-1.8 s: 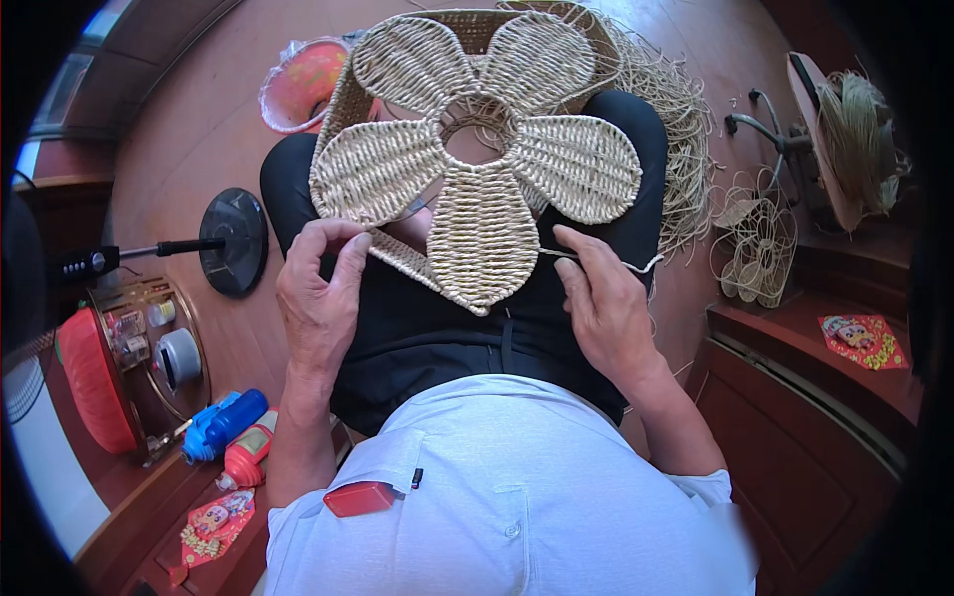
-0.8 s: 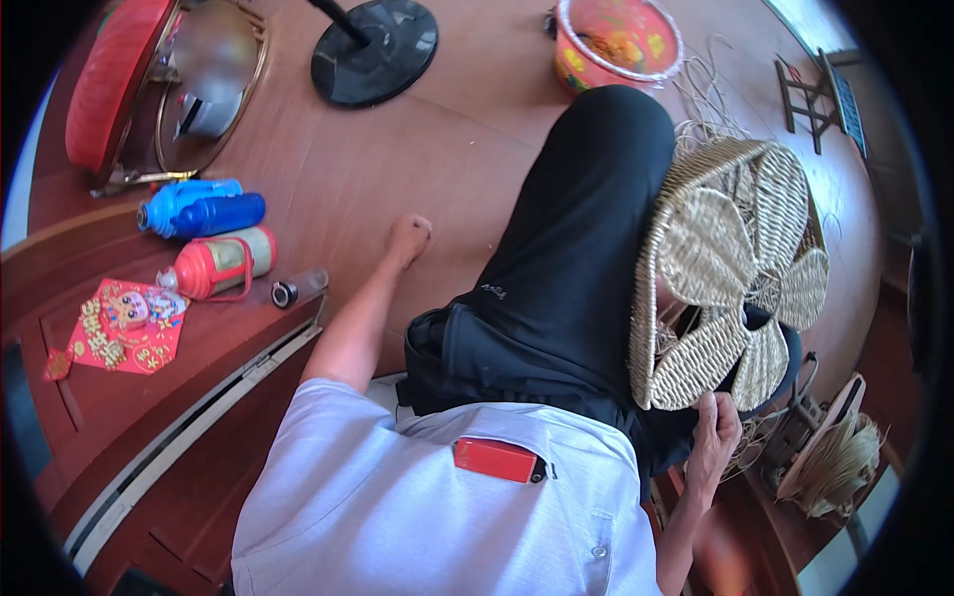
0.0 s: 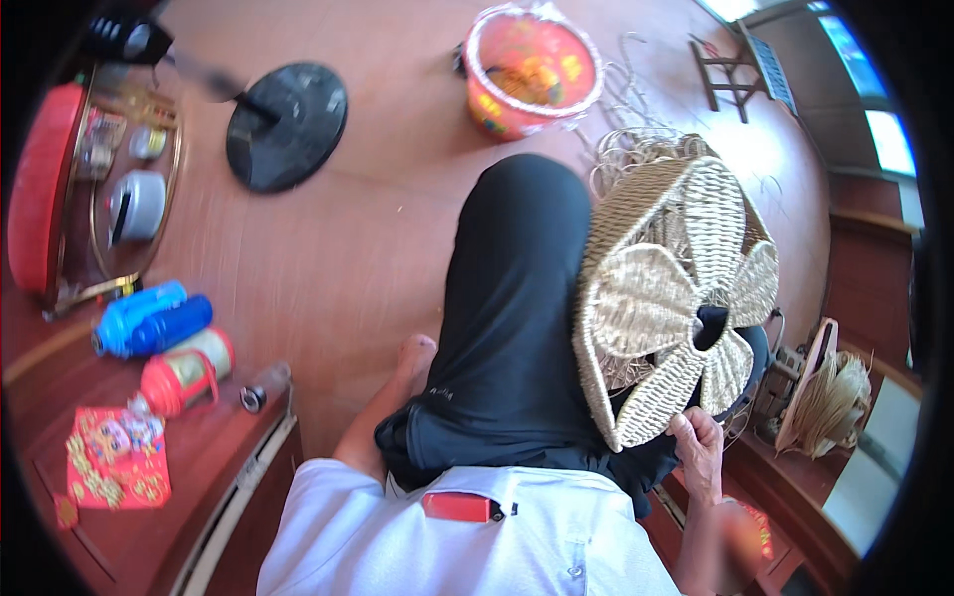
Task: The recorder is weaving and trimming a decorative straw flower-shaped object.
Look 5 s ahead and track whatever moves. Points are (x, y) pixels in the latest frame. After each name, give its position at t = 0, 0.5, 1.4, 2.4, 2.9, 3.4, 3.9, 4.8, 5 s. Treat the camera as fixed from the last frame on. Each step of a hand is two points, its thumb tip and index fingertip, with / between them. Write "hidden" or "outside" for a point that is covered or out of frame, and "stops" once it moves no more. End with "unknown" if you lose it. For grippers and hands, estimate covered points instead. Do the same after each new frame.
woven straw flower basket with five finished petals: (674, 301) (654, 297) (681, 305) stops
straw weaving strand: hidden (705, 423) (680, 422) stops
left hand: (427, 341)/(430, 346) (404, 247)/(412, 250) (587, 261)/(602, 229) (590, 244)/(594, 220) stops
right hand: (677, 415)/(673, 435) (656, 418)/(656, 426) (644, 410)/(629, 416) (641, 413)/(628, 415) (636, 410)/(622, 411) stops

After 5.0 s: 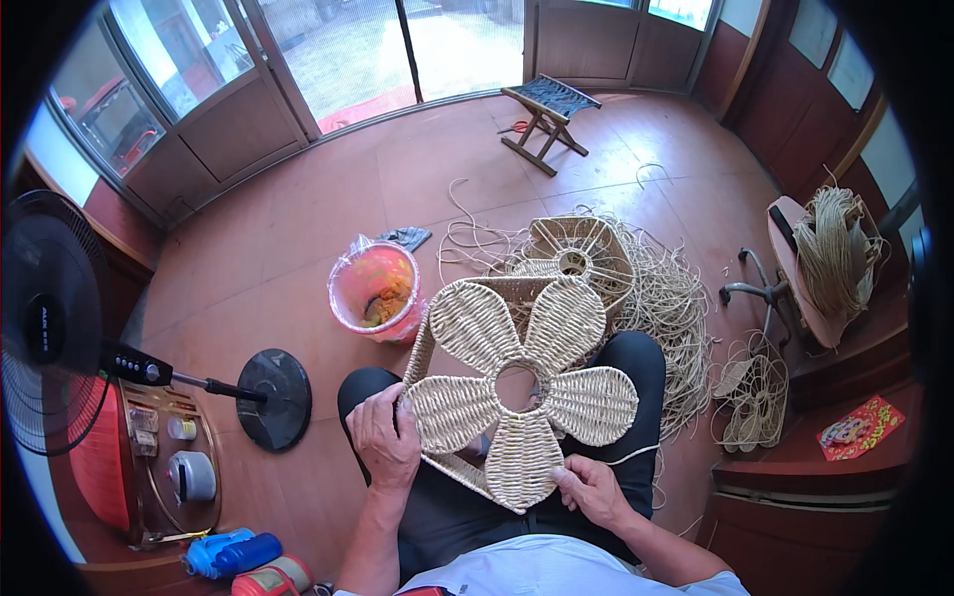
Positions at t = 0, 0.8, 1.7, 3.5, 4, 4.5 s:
left hand: (403, 402)/(399, 388) (390, 368)/(388, 363) stops

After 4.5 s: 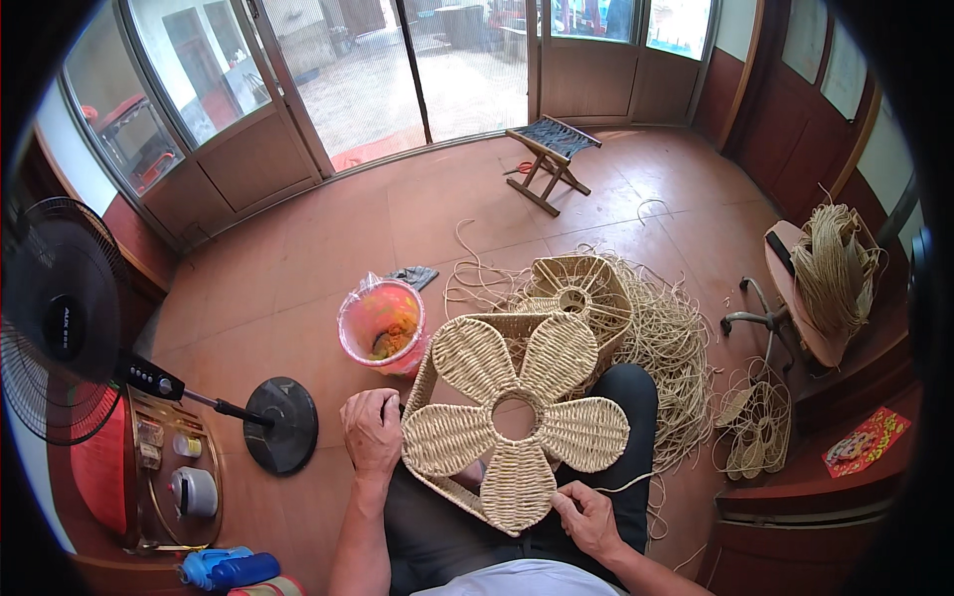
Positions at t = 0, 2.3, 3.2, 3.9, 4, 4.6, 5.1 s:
straw weaving strand: (613, 489) (611, 491) (615, 492) (625, 484) (623, 494) (584, 420) (596, 446)
right hand: (555, 497)/(554, 504) (558, 499)/(558, 503) (556, 501)/(559, 503) (577, 500)/(585, 491) (590, 505)/(601, 502) (773, 501)/(759, 497) (693, 507)/(688, 510)

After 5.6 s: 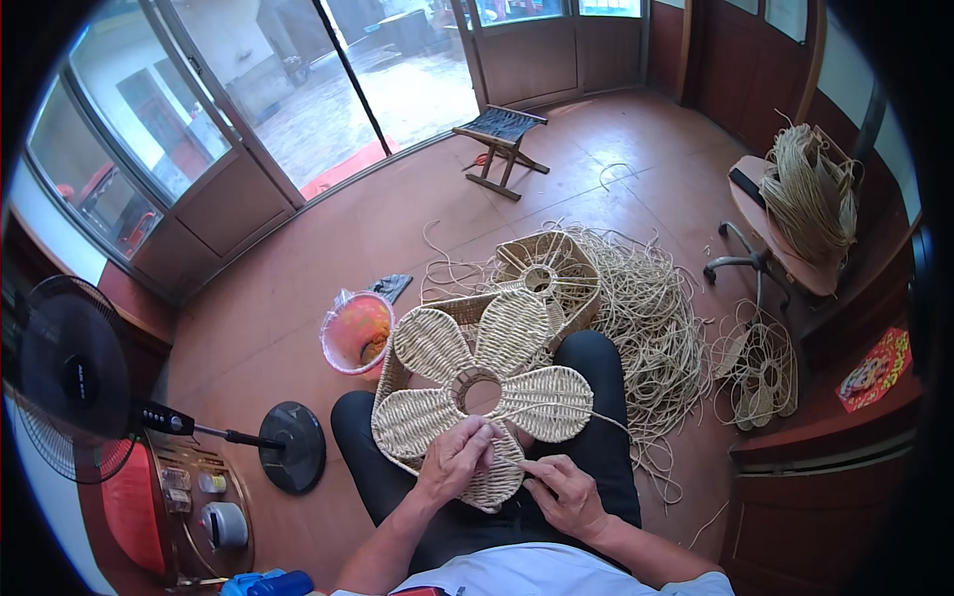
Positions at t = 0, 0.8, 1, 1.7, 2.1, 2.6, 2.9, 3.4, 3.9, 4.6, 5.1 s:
straw weaving strand: (552, 410) (532, 385) (525, 363) (407, 418) (402, 415) (404, 417) (405, 417) (400, 414) (387, 404) stops
left hand: (486, 427)/(498, 437) (489, 409)/(501, 418) (466, 383)/(478, 396) (375, 385)/(374, 380) (377, 390)/(377, 382) (376, 391)/(376, 383) (368, 383)/(364, 375) (358, 381)/(362, 374) (363, 380)/(368, 381) stops
right hand: (531, 483)/(527, 463) (535, 490)/(521, 465) (535, 493)/(521, 468) (523, 475)/(526, 465) (525, 466)/(530, 461) (526, 467)/(527, 447) (527, 465)/(526, 444) (524, 462)/(525, 438) (533, 464)/(535, 441) (622, 570)/(629, 559) (672, 458)/(671, 456)

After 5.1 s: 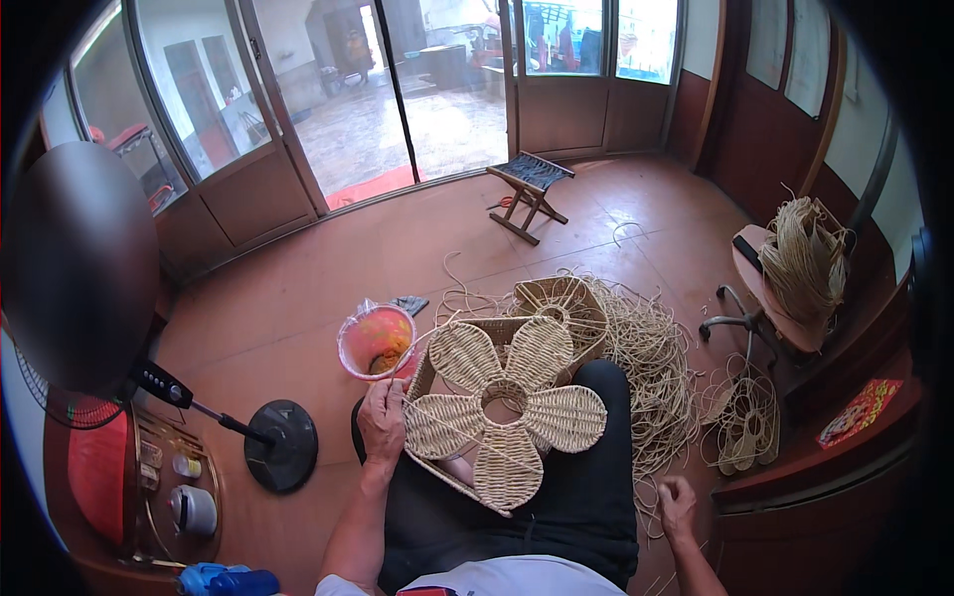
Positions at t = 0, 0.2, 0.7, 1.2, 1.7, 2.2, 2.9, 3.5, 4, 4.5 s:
straw weaving strand: (417, 407) (416, 407) (416, 408) (405, 400) (421, 366) (581, 449) (584, 450) (585, 449) stops
left hand: (396, 384)/(402, 385) (397, 384)/(402, 385) (397, 385)/(402, 385) (379, 376)/(392, 385) (392, 321)/(412, 335) (447, 398)/(454, 395) (429, 413)/(434, 408) unknown
right hand: (662, 488)/(661, 486) (627, 459)/(628, 454) (557, 469)/(562, 458) (533, 475)/(536, 459) (532, 470)/(536, 464) (566, 461)/(565, 463) stops

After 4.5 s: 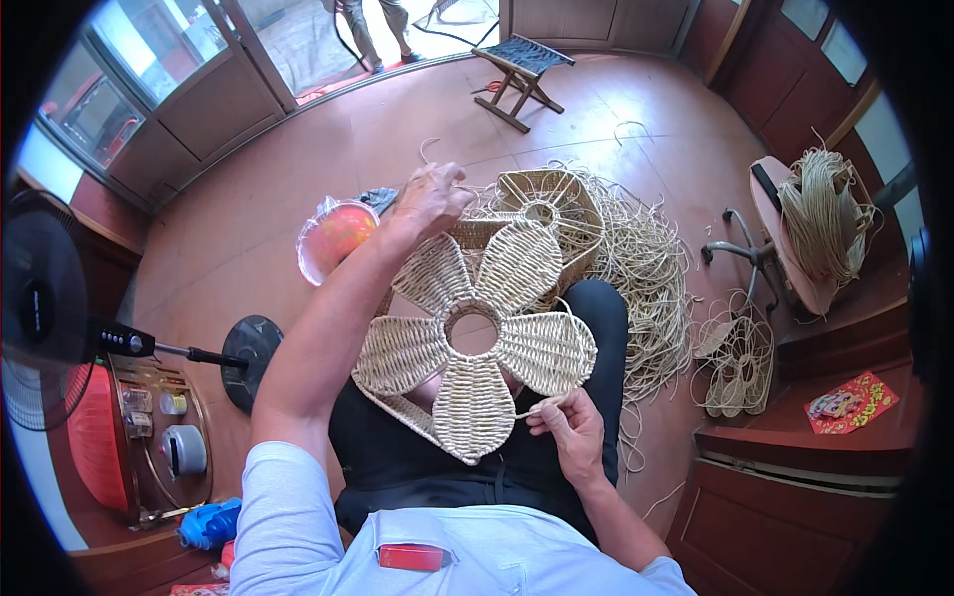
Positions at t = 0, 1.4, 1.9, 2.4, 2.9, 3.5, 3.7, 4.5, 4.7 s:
orange-handled scissors: (490, 86) (490, 86) (490, 86) (490, 86) (490, 86) (490, 86) (470, 120) (468, 137) (427, 161)
straw weaving strand: (574, 384) hidden (578, 393) (598, 398) (604, 402) (602, 416) (601, 412) (586, 398) (582, 389)
left hand: (466, 194)/(451, 176) (410, 194)/(422, 209) (380, 207)/(387, 212) (382, 287)/(386, 298) (439, 306)/(432, 297) (444, 311)/(425, 300) (441, 302)/(423, 291) (430, 282)/(411, 285) (400, 250)/(390, 255)

